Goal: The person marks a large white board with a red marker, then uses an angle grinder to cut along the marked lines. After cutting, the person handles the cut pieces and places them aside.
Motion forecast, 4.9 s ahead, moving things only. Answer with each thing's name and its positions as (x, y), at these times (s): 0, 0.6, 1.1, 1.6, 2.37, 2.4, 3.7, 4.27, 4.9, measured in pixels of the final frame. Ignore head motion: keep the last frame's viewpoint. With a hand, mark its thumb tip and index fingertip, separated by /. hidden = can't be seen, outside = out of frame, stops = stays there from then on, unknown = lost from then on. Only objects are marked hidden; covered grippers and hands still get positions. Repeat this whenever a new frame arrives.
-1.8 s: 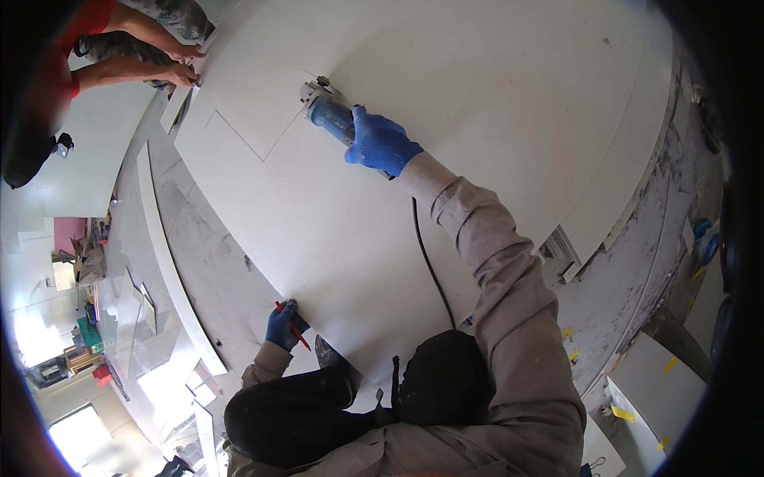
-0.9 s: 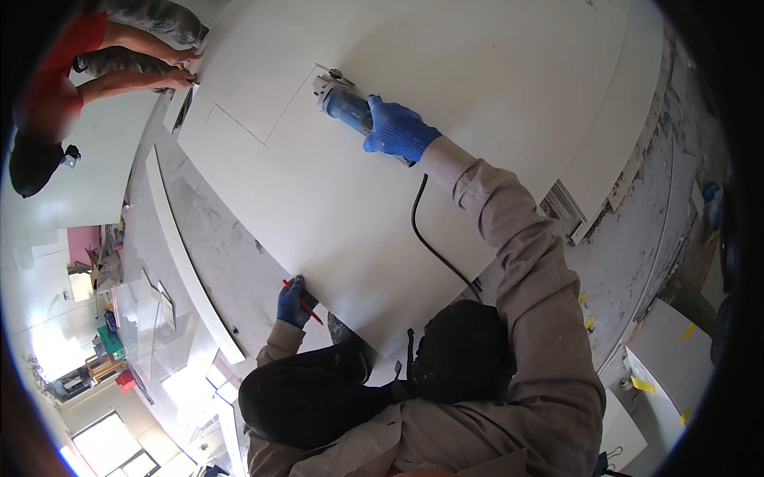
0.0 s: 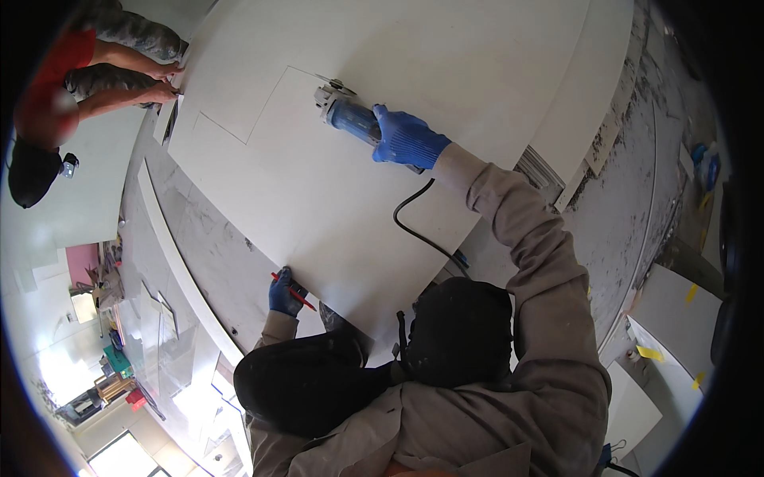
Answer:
blue angle grinder: (358, 122) (383, 136) (407, 151) (430, 166) (457, 187) (460, 190) (519, 239) (564, 218) (367, 172)
red marker: (295, 293) (292, 289) (294, 286) (293, 286) (287, 285) (289, 285) (297, 284) (310, 272) (307, 259)
left hand: (284, 269)/(291, 266) (279, 264)/(289, 259) (280, 263)/(292, 257) (277, 262)/(289, 257) (272, 261)/(287, 257) (272, 261)/(286, 257) (284, 261)/(294, 257) (301, 264)/(312, 259) (314, 258)/(324, 253)
right hand: (379, 153)/(381, 115) (404, 169)/(405, 128) (426, 186)/(426, 141) (450, 202)/(446, 151) (479, 230)/(478, 177) (480, 232)/(479, 179) (531, 280)/(535, 233) (544, 276)/(562, 230) (393, 217)/(384, 173)

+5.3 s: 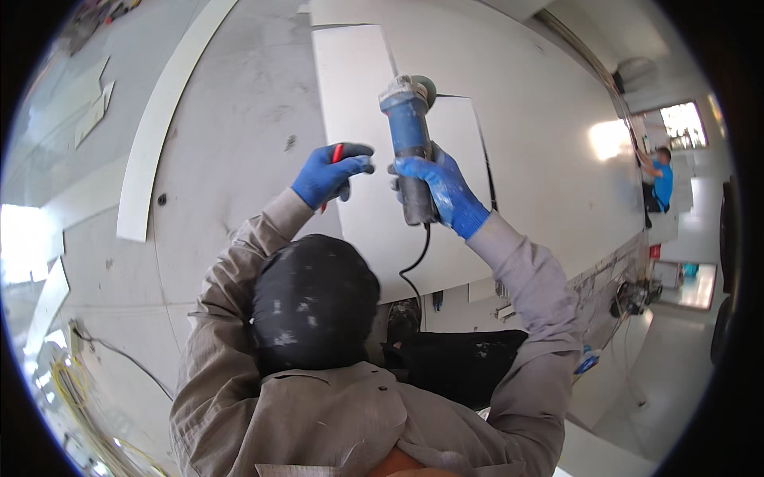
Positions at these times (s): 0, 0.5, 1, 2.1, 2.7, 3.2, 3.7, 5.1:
blue angle grinder: (411, 143) (250, 145) (270, 149) (498, 351) (486, 341) (498, 335) (498, 335) hidden
red marker: (332, 171) (256, 211) (304, 216) (324, 165) (307, 157) (136, 148) hidden (216, 211)
white stepped board offcut: (388, 185) (388, 185) (388, 185) (415, 208) (404, 191) (251, 166) (231, 113) (231, 113)
blue and black utility knife: (437, 299) (437, 299) (437, 299) (437, 299) (437, 299) (437, 299) (435, 284) (499, 115)
left hand: (362, 159)/(368, 152) (282, 205)/(266, 177) (313, 217)/(305, 192) (353, 137)/(356, 145) (338, 128)/(338, 135) (157, 136)/(158, 148) (171, 103)/(171, 107) (240, 209)/(245, 194)
right hand: (398, 162)/(404, 151) (259, 149)/(262, 150) (297, 172)/(300, 150) (474, 364)/(497, 366) (456, 348)/(480, 354) (462, 331)/(482, 329) (430, 298)/(435, 276) (501, 129)/(499, 138)

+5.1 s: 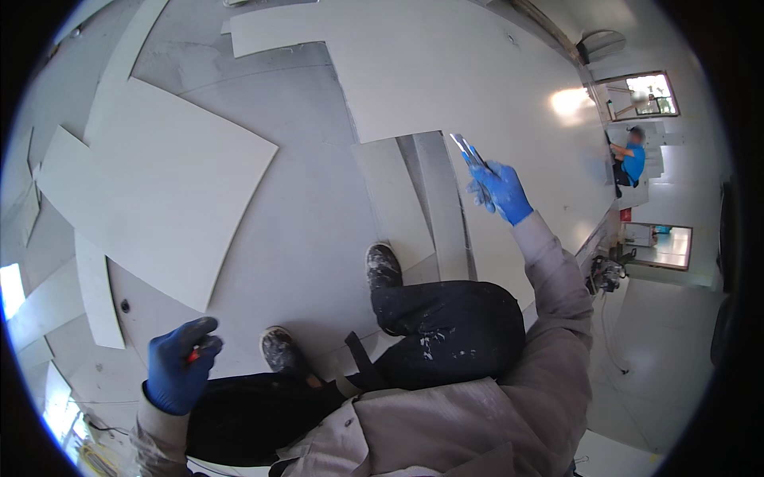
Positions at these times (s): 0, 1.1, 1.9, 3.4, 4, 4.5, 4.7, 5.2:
red marker: (191, 355) (278, 210) (361, 116) (365, 118) (355, 126) (384, 129) (391, 128) (393, 129)
blue and black utility knife: (474, 159) (461, 134) (465, 129) (473, 122) (420, 33) (370, 32) (368, 30) (363, 28)
left hand: (212, 345)/(210, 326) (303, 215)/(299, 220) (376, 121)/(370, 130) (379, 120)/(375, 130) (366, 123)/(365, 138) (392, 130)/(388, 147) (398, 131)/(393, 146) (399, 130)/(395, 143)
right hand: (474, 167)/(471, 173) (463, 138)/(464, 134) (461, 129)/(463, 125) (459, 126)/(466, 126) (400, 36)/(394, 29) (352, 30)/(359, 26) (349, 31)/(355, 25) (344, 23)/(352, 23)

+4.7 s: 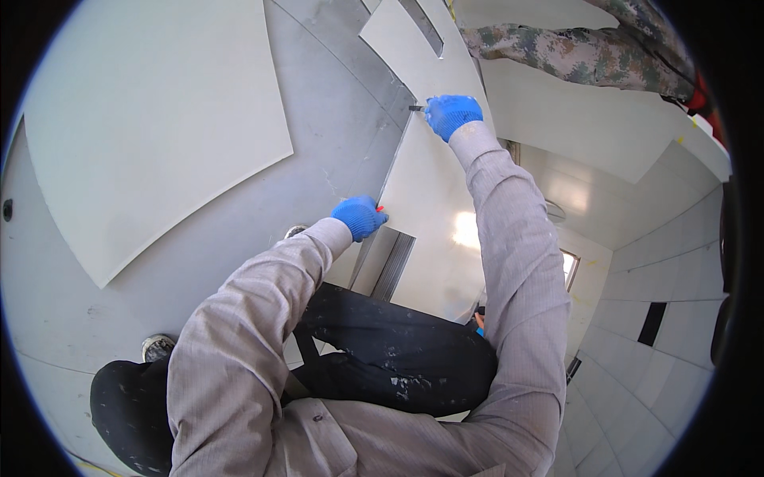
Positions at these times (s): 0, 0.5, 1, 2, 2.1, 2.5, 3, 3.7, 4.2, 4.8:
red marker: (380, 209) (381, 211) (383, 211) (361, 205) (345, 190) (222, 166) hidden hidden hidden hidden
blue and black utility knife: (425, 109) (424, 104) (422, 78) (395, 123) (422, 125) (441, 281) (437, 364) (685, 294) (638, 348) outside
left hand: (384, 217)/(368, 223) (387, 219)/(371, 221) (389, 220)/(374, 222) (369, 214)/(358, 217) (345, 197)/(339, 193) (237, 175)/(236, 172) outside unknown
right hand: (428, 111)/(434, 108) (434, 103)/(435, 106) (423, 82)/(431, 85) (406, 136)/(399, 134) (426, 138)/(418, 131) (439, 310)/(422, 288) (432, 386)/(417, 369) (695, 293)/(692, 282) (654, 333)/(650, 324) unknown

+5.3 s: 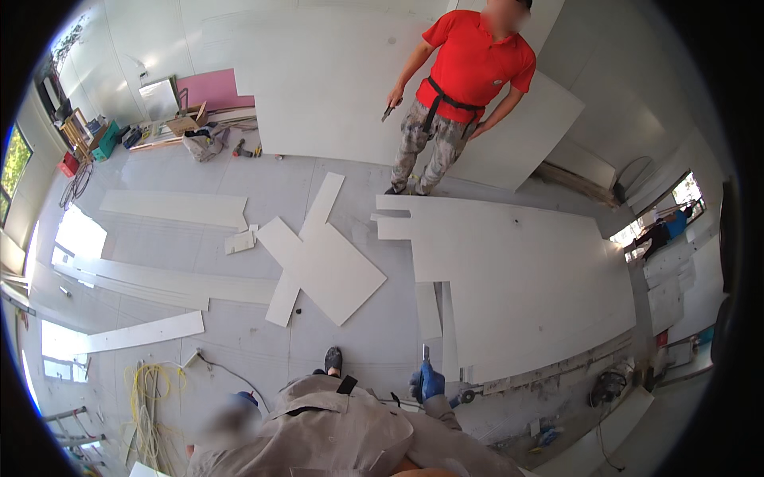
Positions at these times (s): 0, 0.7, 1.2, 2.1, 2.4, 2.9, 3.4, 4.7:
red marker: hidden hidden (247, 459) hidden hidden (213, 450) (277, 401) hidden
blue and black utility knife: (425, 364) (413, 392) (408, 397) (379, 367) (369, 356) (326, 397) (283, 392) (171, 314)
left hand: (243, 401)/(243, 404) (258, 436)/(258, 439) (259, 452)/(260, 456) outside outside (227, 440)/(232, 442) (285, 406)/(297, 400) (188, 328)/(201, 325)
right hand: (426, 362)/(414, 377) (407, 392)/(408, 393) (399, 402)/(401, 401) (362, 357)/(365, 361) (361, 360)/(365, 364) (317, 387)/(315, 388) (283, 395)/(277, 389) (138, 375)/(148, 361)

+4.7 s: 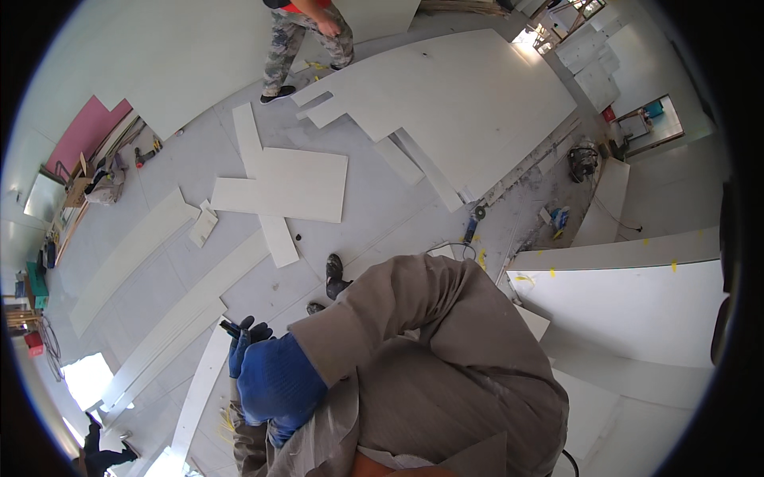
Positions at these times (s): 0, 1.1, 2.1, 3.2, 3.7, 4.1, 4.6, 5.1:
blue and black utility knife: (234, 330) (290, 174) (239, 226) (74, 195) (90, 146) (101, 136) stops
left hand: (247, 334)/(252, 320) (228, 208)/(240, 199) (164, 212)/(164, 213) (201, 195)/(199, 199) (188, 185)/(185, 187) (203, 148)/(197, 151) (261, 60)/(266, 61) (261, 161)/(276, 162)
right hand: (274, 421)/(264, 398) (306, 143)/(295, 144) (256, 213)/(253, 203) (57, 185)/(65, 153) (73, 147)/(80, 129) (163, 208)/(181, 198) (196, 319)/(207, 315) (260, 340)/(271, 335)

